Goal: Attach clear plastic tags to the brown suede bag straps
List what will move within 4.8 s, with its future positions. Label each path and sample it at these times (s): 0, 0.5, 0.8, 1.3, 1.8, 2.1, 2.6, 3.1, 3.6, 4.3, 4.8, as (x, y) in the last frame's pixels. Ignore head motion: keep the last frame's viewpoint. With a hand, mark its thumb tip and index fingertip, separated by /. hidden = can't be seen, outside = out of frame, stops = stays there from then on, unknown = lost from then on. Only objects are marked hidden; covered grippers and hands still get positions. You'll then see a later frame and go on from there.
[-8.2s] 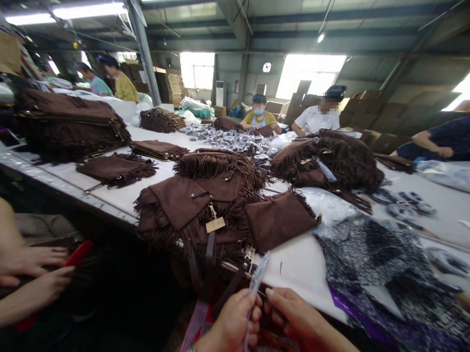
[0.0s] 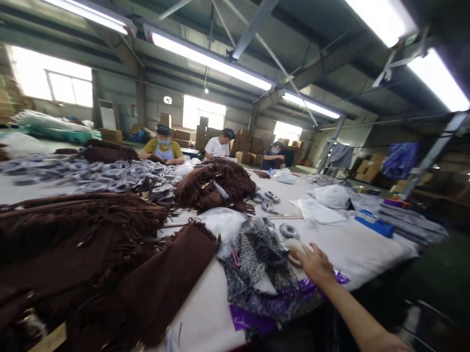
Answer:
roll of clear tape: (297, 254) (297, 261) (295, 274) stops
right hand: (300, 254)/(300, 250) (292, 266)/(294, 269) unknown

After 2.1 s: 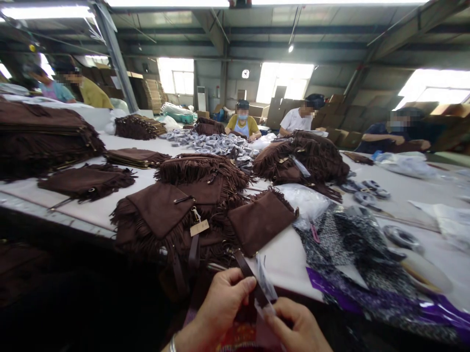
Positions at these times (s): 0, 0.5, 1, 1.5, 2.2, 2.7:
left hand: (259, 279)/(256, 288) (259, 282)/(259, 287) (259, 283)/(261, 283) (260, 286)/(262, 285) (256, 278)/(259, 286) (256, 267)/(253, 274)
right hand: (264, 310)/(263, 326) (266, 313)/(267, 331) (267, 310)/(272, 338) (264, 313)/(259, 309) (260, 300)/(262, 310) (258, 274)/(259, 294)

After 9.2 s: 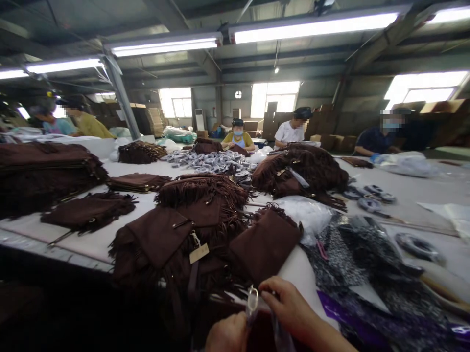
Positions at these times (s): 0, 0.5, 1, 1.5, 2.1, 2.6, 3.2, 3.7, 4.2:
brown suede strap with metal clasps: (250, 311) (249, 311) (252, 306) (242, 308) (244, 314) (247, 325) (230, 346) (244, 331) (245, 330)
clear plastic sleeve: (256, 311) (253, 305) (255, 297) (247, 297) (249, 301) (250, 309) (236, 335) (250, 312) (248, 318)
right hand: (265, 293)/(258, 295) (258, 291)/(255, 296) (260, 280)/(260, 287) (262, 288)/(258, 292) (270, 291)/(267, 296) (250, 291)/(242, 303) (249, 288)/(245, 293) (253, 294)/(243, 309) (251, 331)/(251, 334)

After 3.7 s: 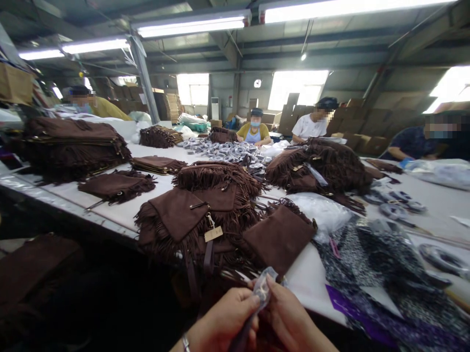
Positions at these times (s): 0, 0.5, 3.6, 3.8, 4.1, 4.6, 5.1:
left hand: (265, 293)/(264, 312) (262, 302)/(260, 323) unknown
right hand: (265, 275)/(255, 286) (262, 305)/(261, 307) (466, 300)/(460, 305) (380, 299)/(380, 300) (261, 306)/(265, 324) (255, 307)/(259, 323) (252, 313)/(246, 314)

